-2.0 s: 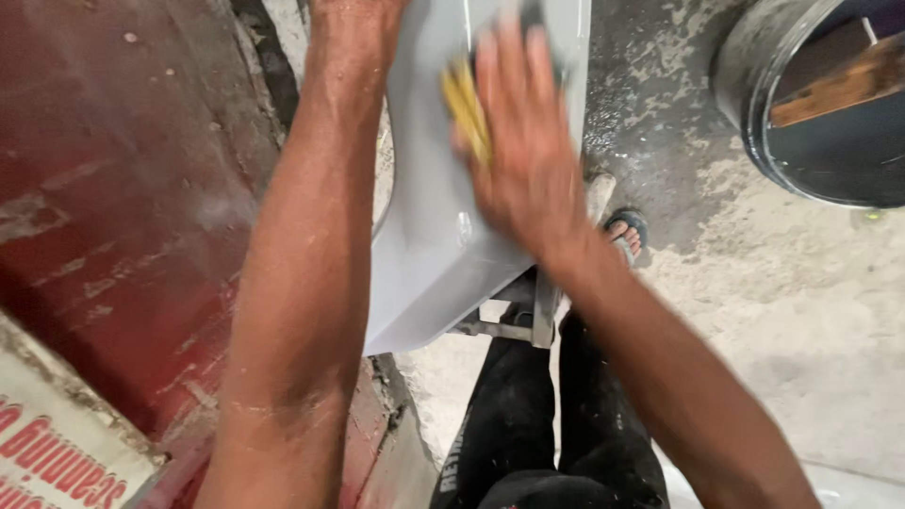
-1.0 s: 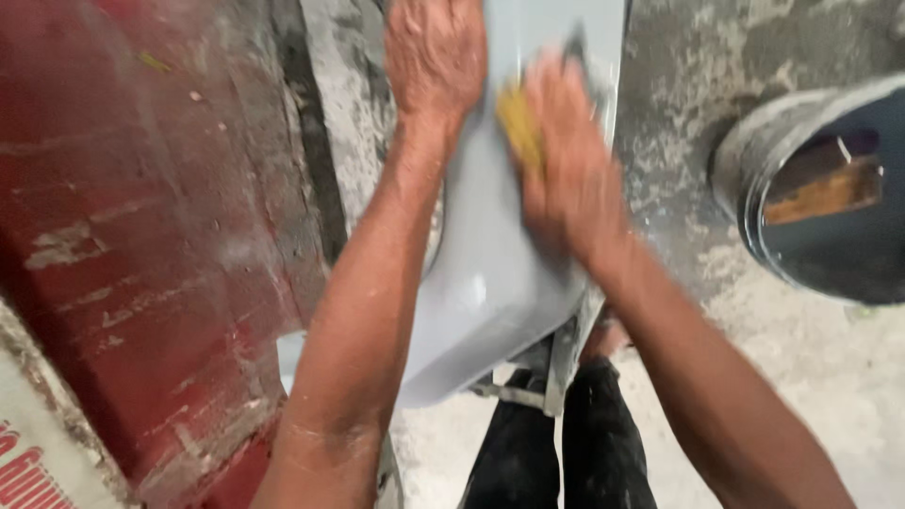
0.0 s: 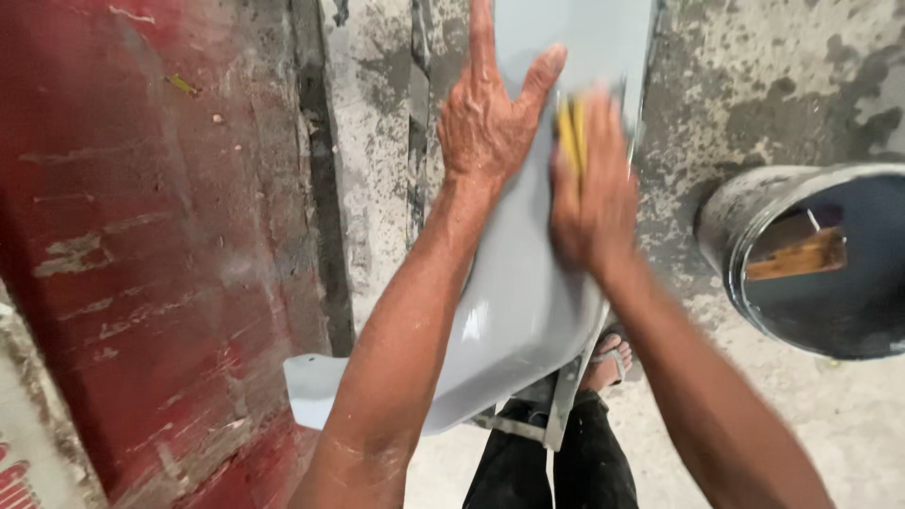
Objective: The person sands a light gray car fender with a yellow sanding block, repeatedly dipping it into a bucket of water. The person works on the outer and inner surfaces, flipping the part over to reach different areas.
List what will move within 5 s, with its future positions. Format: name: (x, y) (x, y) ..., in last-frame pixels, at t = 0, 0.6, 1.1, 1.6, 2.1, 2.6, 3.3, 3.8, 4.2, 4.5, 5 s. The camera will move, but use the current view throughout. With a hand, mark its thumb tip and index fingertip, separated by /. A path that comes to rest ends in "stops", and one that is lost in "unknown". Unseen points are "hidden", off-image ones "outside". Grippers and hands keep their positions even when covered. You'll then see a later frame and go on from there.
yellow sanding block with dark sandpaper: (584, 134) (592, 205) (575, 231) (560, 189) (572, 292) (615, 331) (553, 377) (479, 339) (514, 286) (511, 300) (469, 324)
light gray car fender: (526, 226) (536, 217) (533, 209) (562, 89) (565, 90) (549, 97) (550, 228) (532, 227) (534, 221) (537, 229) (529, 271)
left hand: (550, 69)/(474, 8) (547, 63)/outside (533, 42)/outside (532, 51)/outside (547, 123)/(487, 68) (504, 296)/(469, 254) (562, 429)/(553, 370) (474, 361)/(478, 321) (500, 306)/(505, 261) (492, 329)/(503, 274) (476, 331)/(471, 301)
right hand: (567, 175)/(593, 125) (576, 236)/(605, 196) (553, 249)/(587, 199) (549, 204)/(581, 155) (558, 304)/(565, 265) (610, 298)/(618, 276) (562, 378)/(546, 363) (563, 219)/(599, 189) (580, 235)/(616, 199) (591, 236)/(629, 199) (600, 235)/(645, 194)

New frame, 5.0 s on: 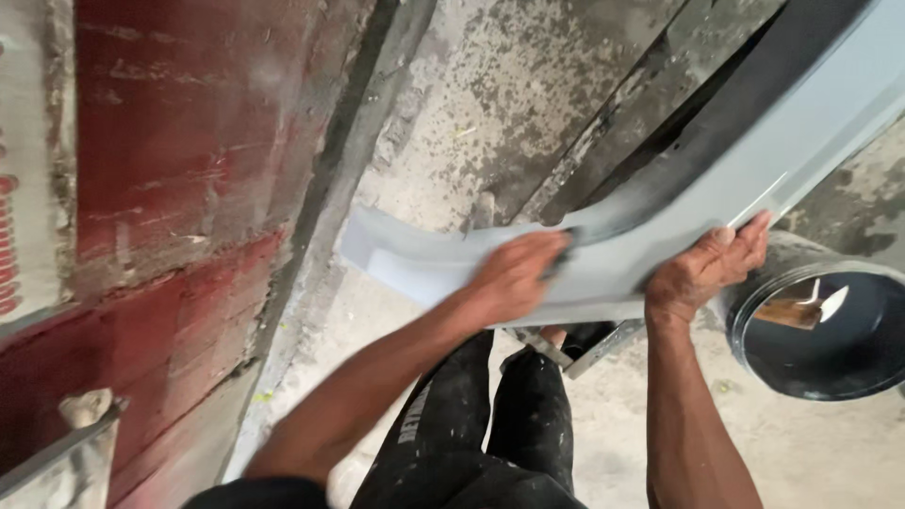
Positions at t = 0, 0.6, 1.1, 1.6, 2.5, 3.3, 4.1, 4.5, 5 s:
yellow sanding block with dark sandpaper: (556, 252) (566, 242) (496, 258) (499, 256) (613, 250) (436, 254) (411, 245) (439, 252) (400, 239)
light gray car fender: (665, 233) (645, 239) (643, 244) (649, 251) (655, 238) (626, 255) stops
left hand: (560, 260)/(569, 232) (553, 263)/(565, 232) (498, 266)/(513, 250) (514, 258)/(525, 243) (593, 270)/(607, 247) (424, 264)/(442, 248) (413, 243)/(409, 246) (413, 244)/(414, 247) (406, 253)/(413, 254)
right hand: (728, 231)/(770, 215) (733, 236)/(775, 220) (738, 240)/(783, 221) (729, 243)/(777, 220) (737, 241)/(785, 221) (726, 244)/(761, 221) (725, 240)/(736, 218) (728, 249)/(770, 222) (731, 249)/(774, 226)

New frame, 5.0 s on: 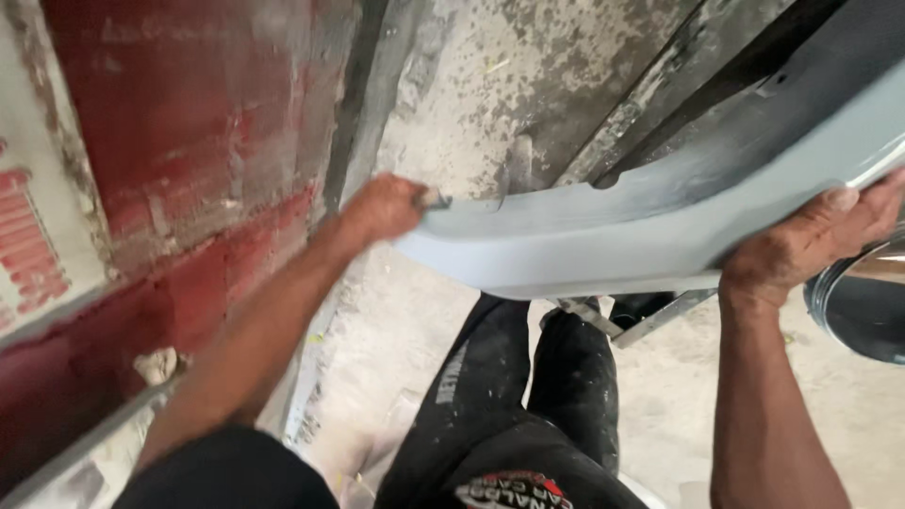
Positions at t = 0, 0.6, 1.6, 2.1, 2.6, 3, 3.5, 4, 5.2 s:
yellow sanding block with dark sandpaper: (428, 201) (472, 223) (480, 214) (478, 201) (468, 194) (499, 198) (508, 187) (512, 177) (583, 183)
light gray car fender: (693, 219) (691, 220) (695, 211) (695, 219) (700, 229) (702, 236) (694, 225) (692, 224) (683, 222)
left hand: (436, 217)/(443, 216) (451, 228)/(460, 206) (456, 225)/(480, 214) (473, 216)/(485, 202) (468, 207)/(472, 203) (506, 215)/(496, 211) (504, 202)/(497, 195) (497, 197)/(504, 187) (580, 199)/(591, 201)
right hand: (838, 205)/(903, 172) (832, 205)/(879, 177) (825, 208)/(818, 176) (828, 220)/(814, 194) (835, 236)/(809, 219) (837, 248)/(808, 233) (833, 232)/(804, 208) (837, 227)/(810, 200) (830, 227)/(807, 181)

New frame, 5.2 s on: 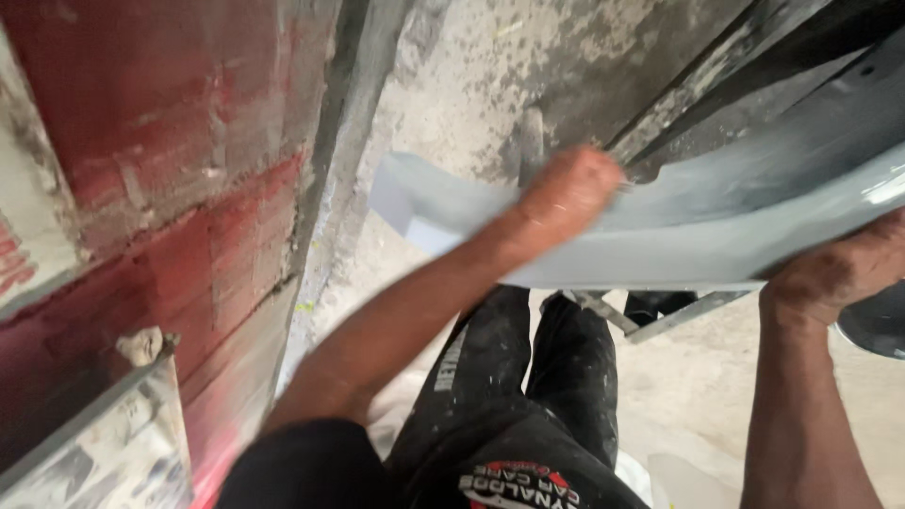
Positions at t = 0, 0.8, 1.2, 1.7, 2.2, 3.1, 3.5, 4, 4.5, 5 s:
yellow sanding block with dark sandpaper: (605, 170) (550, 177) (525, 179) (525, 184) (477, 193) (409, 153) (393, 148) (422, 157) (479, 212) (504, 225)
left hand: (601, 188)/(612, 190) (548, 189)/(568, 179) (511, 189)/(519, 180) (499, 176)/(514, 176) (485, 200)/(495, 200) (396, 147)/(409, 154) (379, 145)/(396, 147) (406, 161)/(418, 162) (483, 220)/(502, 213) (492, 264)/(518, 237)
right hand: (883, 236)/(859, 183) (843, 222)/(828, 205) (863, 217)/(823, 175) (872, 232)/(840, 181) (873, 229)/(848, 181) (863, 221)/(847, 181) (863, 216)/(851, 177) (867, 211)/(858, 175) (888, 226)/outside (884, 205)/outside

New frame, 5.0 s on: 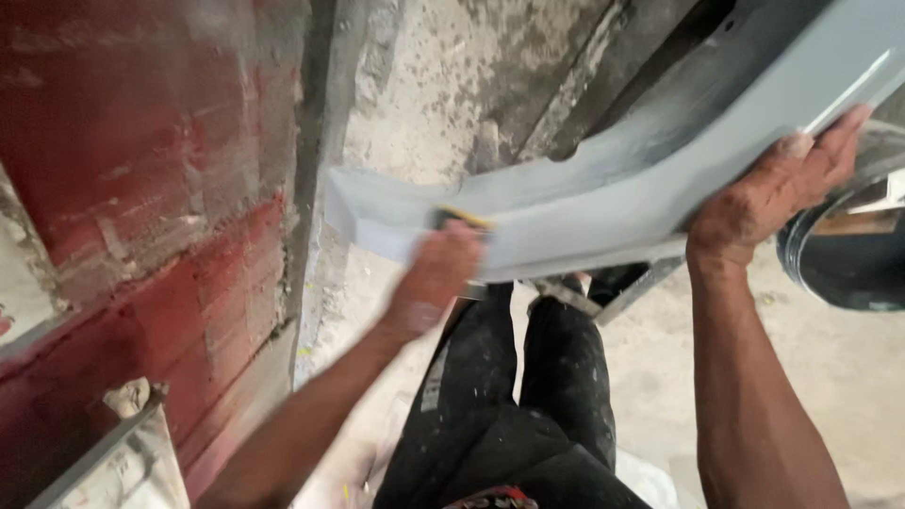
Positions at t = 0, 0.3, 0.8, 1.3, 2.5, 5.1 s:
yellow sanding block with dark sandpaper: (461, 226) (548, 227) (517, 238) (492, 247) (574, 208) outside
light gray car fender: (653, 184) (657, 173) (656, 156) (667, 158) (693, 123) (737, 77)
left hand: (456, 266)/(476, 236) (528, 264)/(556, 242) (495, 266)/(542, 245) (474, 279)/(509, 256) (546, 245)/(582, 220) outside
right hand: (796, 153)/(853, 121) (794, 151)/(854, 115) (757, 136)/(823, 101) (752, 134)/(818, 103) (738, 140)/(788, 109) (732, 150)/(758, 118)

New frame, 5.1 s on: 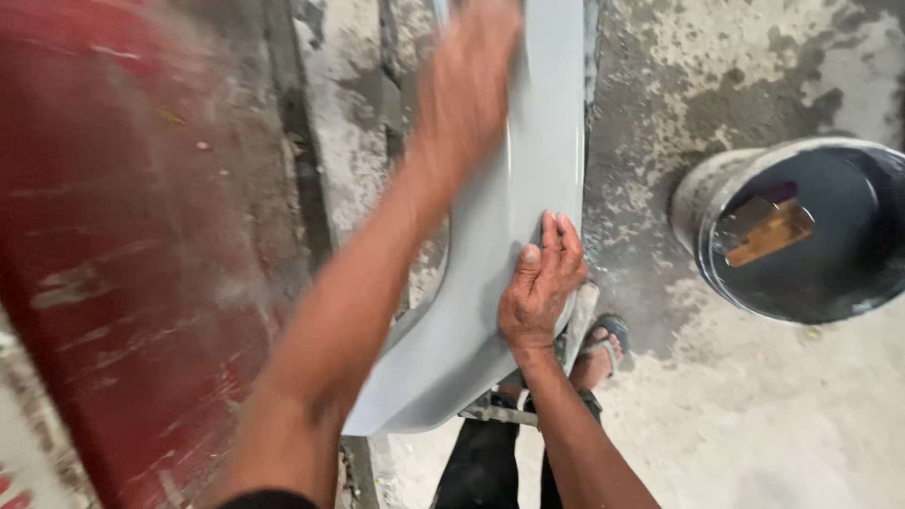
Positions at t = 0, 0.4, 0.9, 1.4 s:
yellow sanding block with dark sandpaper: (488, 28) (468, 272) (558, 359) (578, 316)
light gray car fender: (506, 205) (498, 206) (495, 254) (462, 229)
left hand: (495, 85)/(520, 36) (471, 300)/(491, 261) (550, 383)/(533, 332) (438, 298)/(404, 253)
right hand: (532, 251)/(548, 219) (519, 270)/(538, 232) (565, 360)/(585, 325) (581, 321)/(578, 294)

